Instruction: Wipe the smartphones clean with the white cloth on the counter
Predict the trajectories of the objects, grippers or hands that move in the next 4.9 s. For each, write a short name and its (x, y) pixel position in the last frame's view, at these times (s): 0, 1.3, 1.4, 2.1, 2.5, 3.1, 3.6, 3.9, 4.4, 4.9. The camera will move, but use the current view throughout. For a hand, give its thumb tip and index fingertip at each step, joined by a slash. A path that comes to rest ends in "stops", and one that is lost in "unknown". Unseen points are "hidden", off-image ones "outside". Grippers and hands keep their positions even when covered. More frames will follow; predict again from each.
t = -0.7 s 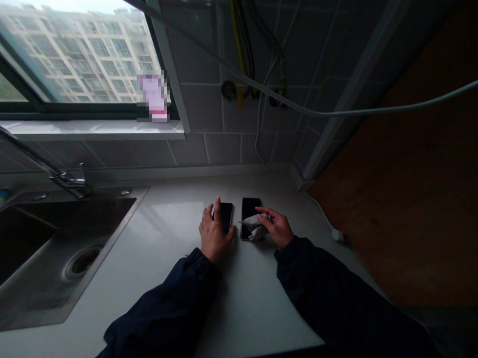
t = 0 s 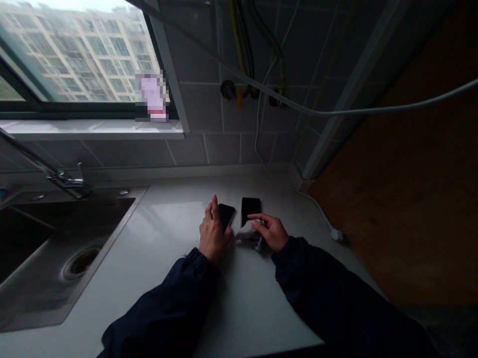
black smartphone with silver edge: (223, 221) (245, 228) (244, 227) (247, 232) (245, 236) (245, 232) (242, 227) (248, 233) (242, 229) (243, 226)
white cloth: (250, 234) (264, 249) (264, 248) (269, 206) (245, 223) (242, 217) (240, 228) (248, 210) (236, 235) (239, 232)
left hand: (228, 226)/(213, 196) (236, 215)/(249, 214) (235, 215)/(249, 214) (235, 217)/(254, 216) (232, 216)/(253, 215) (233, 216)/(254, 215) (224, 213)/(242, 211) (235, 220)/(256, 221) (219, 213)/(242, 212) (222, 212)/(244, 211)
right hand: (251, 221)/(247, 218) (253, 216)/(250, 224) (253, 217)/(249, 222) (266, 214)/(272, 192) (250, 228)/(244, 212) (242, 239)/(242, 211) (239, 250)/(231, 227) (246, 232)/(248, 205) (236, 263)/(229, 233) (242, 243)/(233, 227)

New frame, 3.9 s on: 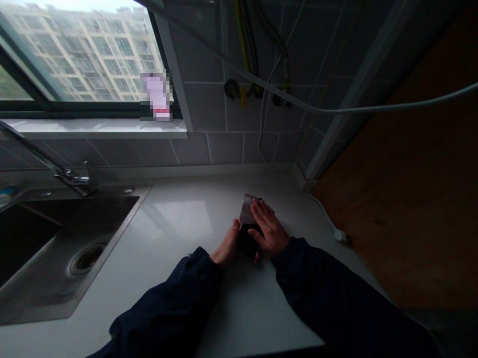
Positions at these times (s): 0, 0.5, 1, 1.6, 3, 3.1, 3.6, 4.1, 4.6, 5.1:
black smartphone with silver edge: (250, 233) (244, 228) (246, 226) (241, 230) (248, 233) (247, 232) (244, 231) (247, 235) (243, 225) (225, 215)
white cloth: (251, 210) (238, 234) (241, 231) (237, 242) (247, 215) (244, 222) (241, 235) (245, 222) (239, 236) (238, 252)
left hand: (238, 219)/(258, 220) (222, 212)/(245, 212) (225, 211)/(247, 211) (219, 212)/(242, 213) (231, 214)/(253, 212) (228, 214)/(251, 213) (226, 214)/(248, 216) (233, 216)/(255, 216) (221, 210)/(245, 211) (231, 212)/(217, 199)
right hand: (248, 231)/(251, 204) (239, 261)/(231, 232) (244, 242)/(236, 226) (239, 259)/(230, 243) (246, 234)/(247, 207) (244, 240)/(242, 214) (244, 244)/(233, 229) (247, 235)/(242, 213) (247, 249)/(233, 238) (247, 250)/(235, 244)

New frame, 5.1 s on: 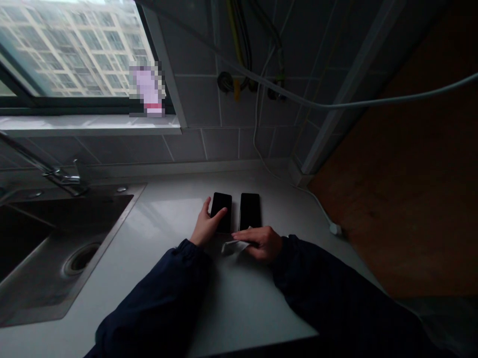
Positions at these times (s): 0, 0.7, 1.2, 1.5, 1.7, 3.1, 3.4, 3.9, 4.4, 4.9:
black smartphone: (250, 212) (250, 212) (250, 212) (250, 212) (250, 212) (250, 214) (251, 215) (239, 221) (238, 224) (240, 225)
white cloth: (235, 248) (237, 246) (236, 250) (239, 250) (250, 249) (262, 239) (263, 241) (259, 261) (260, 254) (261, 219)
left hand: (227, 209)/(213, 196) (234, 224)/(216, 197) (233, 226)/(222, 201) (233, 226)/(223, 204) (238, 224)/(232, 203) unknown
right hand: (244, 246)/(231, 241) (239, 247)/(231, 240) (239, 250)/(230, 246) (241, 241)/(231, 241) (253, 222)/(239, 226) (251, 215)/(249, 216) (252, 214)/(250, 217) (238, 237)/(238, 241) (241, 227)/(242, 233) (265, 202)/(265, 198)

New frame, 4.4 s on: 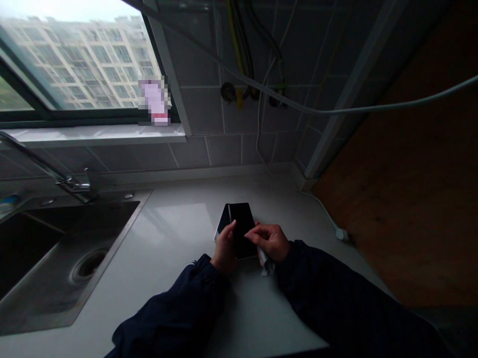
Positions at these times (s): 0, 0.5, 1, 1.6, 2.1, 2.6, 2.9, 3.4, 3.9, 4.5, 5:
white cloth: (265, 261) (265, 224) (260, 210) (258, 213) (261, 215) (262, 214) (262, 220) (264, 223) (270, 218) (272, 219) (243, 233)
left hand: (238, 220)/(255, 221) (238, 221)/(254, 223) (237, 221)/(253, 223) (236, 222)/(250, 225) (236, 221)/(251, 219) (237, 222)/(254, 225) (238, 223)/(255, 223) (234, 220)/(251, 216) (233, 219)/(256, 218) (234, 217)/(257, 221) (229, 216)/(251, 224)
right hand: (246, 233)/(246, 239) (269, 208)/(268, 203) (266, 219)/(262, 202) (268, 216)/(259, 207) (265, 215)/(261, 207) (258, 221)/(256, 205) (259, 228)/(256, 203) (266, 213)/(260, 207) (267, 211)/(269, 219) (276, 204)/(278, 217) (248, 249)/(243, 248)

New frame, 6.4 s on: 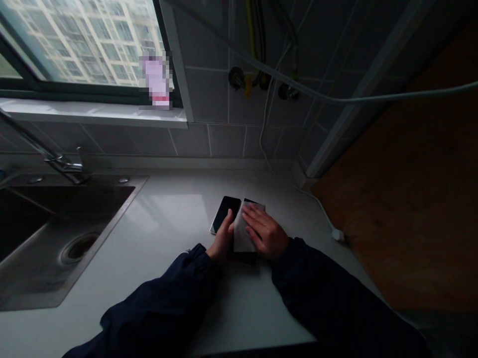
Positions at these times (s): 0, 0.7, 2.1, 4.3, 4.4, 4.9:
left hand: (234, 210)/(255, 215) (225, 210)/(252, 215) (225, 207)/(248, 205) (237, 211)/(250, 209) (236, 211)/(251, 210) (231, 207)/(247, 206)
right hand: (247, 229)/(238, 215) (235, 251)/(232, 219) (246, 227)/(249, 205) (250, 225)/(248, 203) (249, 226)/(246, 205) (248, 226)/(246, 208)

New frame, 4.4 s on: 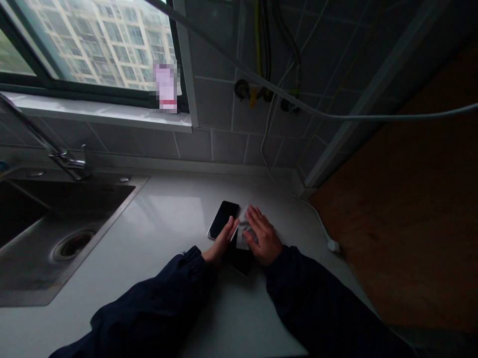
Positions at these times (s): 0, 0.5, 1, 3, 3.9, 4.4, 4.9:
black smartphone: (242, 244) (240, 237) (234, 230) hidden (238, 235) (237, 231) (236, 227)
white cloth: (246, 228) (246, 227) (236, 241) (235, 239) (232, 244) (247, 231) (242, 231)
left hand: (234, 216)/(248, 215) (229, 212)/(245, 212) (217, 209)/(240, 210) unknown
right hand: (245, 232)/(244, 211) (244, 232)/(243, 213) (243, 260)/(227, 249) (232, 268)/(222, 236) (234, 274)/(221, 247) (250, 227)/(242, 216) (245, 246)/(235, 241)

